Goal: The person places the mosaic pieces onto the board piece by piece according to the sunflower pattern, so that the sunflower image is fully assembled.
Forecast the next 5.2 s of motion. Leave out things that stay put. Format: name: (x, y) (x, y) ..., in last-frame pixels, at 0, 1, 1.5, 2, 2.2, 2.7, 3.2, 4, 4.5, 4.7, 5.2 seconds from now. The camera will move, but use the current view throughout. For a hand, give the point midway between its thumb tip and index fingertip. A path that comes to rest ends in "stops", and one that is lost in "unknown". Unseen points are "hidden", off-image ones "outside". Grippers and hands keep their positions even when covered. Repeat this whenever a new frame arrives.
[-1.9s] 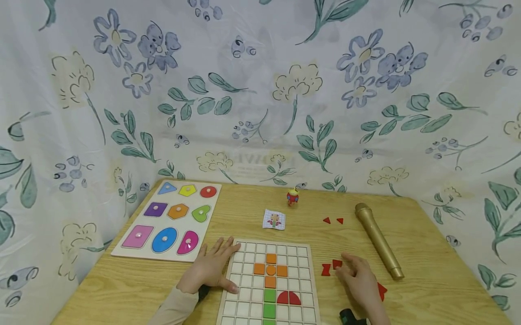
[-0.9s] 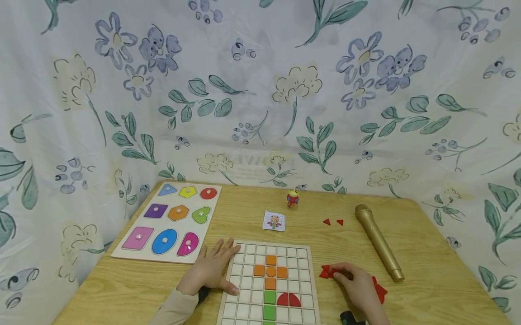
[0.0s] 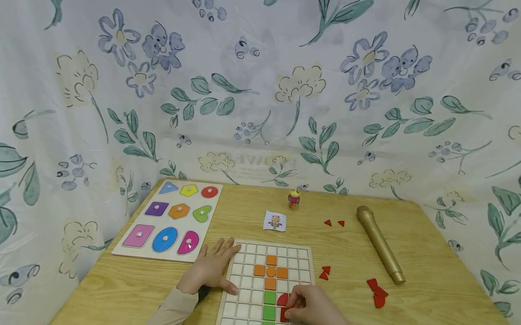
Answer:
red quarter-circle mosaic piece: (372, 283) (372, 283) (372, 283) (359, 280) (346, 279) (332, 274) (284, 268) (256, 297) stops
red quarter-circle mosaic piece: (379, 301) (379, 301) (370, 298) (361, 296) (350, 296) (341, 292) stops
red quarter-circle mosaic piece: (382, 292) (382, 292) (375, 289) (368, 285) (355, 284) (350, 284) (344, 284) stops
right hand: (281, 313) (307, 283) unknown

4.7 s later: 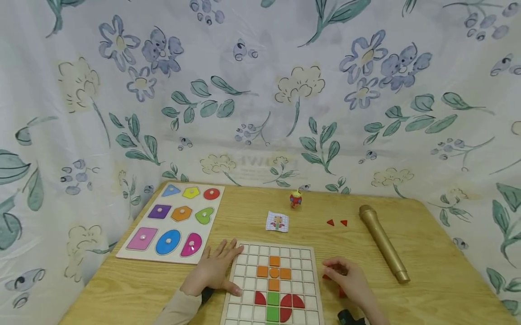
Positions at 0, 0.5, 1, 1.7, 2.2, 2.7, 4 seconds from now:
red quarter-circle mosaic piece: (341, 292) (345, 288) (341, 281) (273, 299) (259, 311) stops
red quarter-circle mosaic piece: (347, 284) (347, 284) (347, 284) (347, 284) (347, 284) (347, 284) (335, 273)
right hand: (316, 268) (334, 285) (333, 279) (270, 298) (252, 311) (281, 283) (330, 275)

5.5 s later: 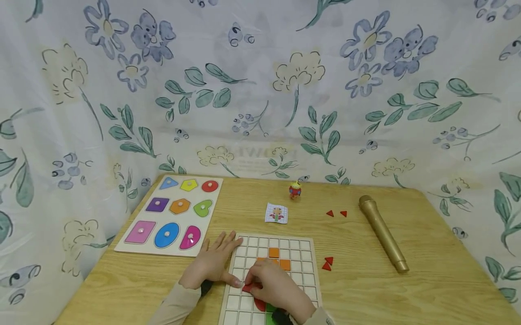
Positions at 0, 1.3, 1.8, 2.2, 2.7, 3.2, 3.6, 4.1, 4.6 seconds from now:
small red triangle mosaic piece: (329, 260) (329, 260) (329, 261) (331, 260) (339, 257) (318, 247) (286, 250) (283, 253) (283, 256)
right hand: (242, 289) (318, 248) (322, 261) (324, 263) (328, 258) (311, 247) (282, 251) (280, 252) (281, 255)

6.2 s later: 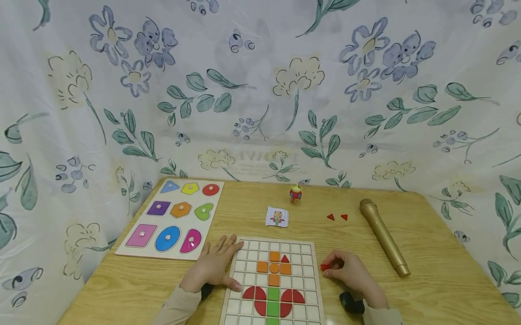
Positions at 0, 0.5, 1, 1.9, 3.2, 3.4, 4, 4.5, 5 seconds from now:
small red triangle mosaic piece: (325, 267) (296, 275) (290, 282) (284, 280) stops
small red triangle mosaic piece: (331, 217) (331, 217) (331, 217) (331, 217) (331, 219) (329, 219) (313, 225) (261, 245) (259, 254)
right hand: (318, 270) (295, 275) (285, 280) (280, 281) (325, 217) (324, 220) (309, 225) (255, 243) (253, 253)

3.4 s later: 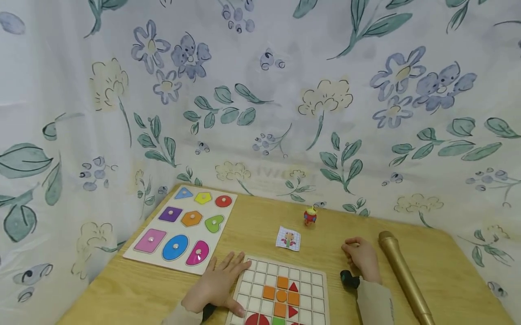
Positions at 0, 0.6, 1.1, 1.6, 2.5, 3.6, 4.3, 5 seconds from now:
small red triangle mosaic piece: (345, 246) (327, 250) (270, 265) (268, 274) (270, 279) stops
right hand: (339, 246) (324, 250) (265, 263) (262, 274) (265, 276) (354, 244) (353, 248) (349, 250)

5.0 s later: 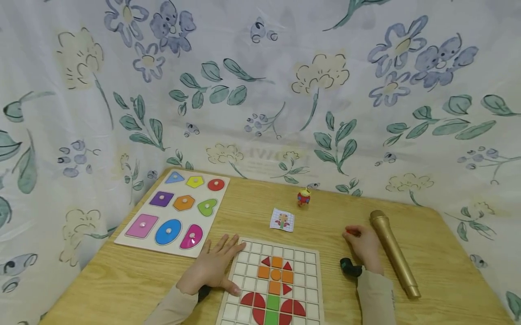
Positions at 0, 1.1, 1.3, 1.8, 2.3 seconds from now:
small red triangle mosaic piece: (352, 231) (338, 245) (329, 246) (294, 246) (265, 282)
right hand: (341, 232) (333, 243) (323, 243) (289, 245) (258, 278)

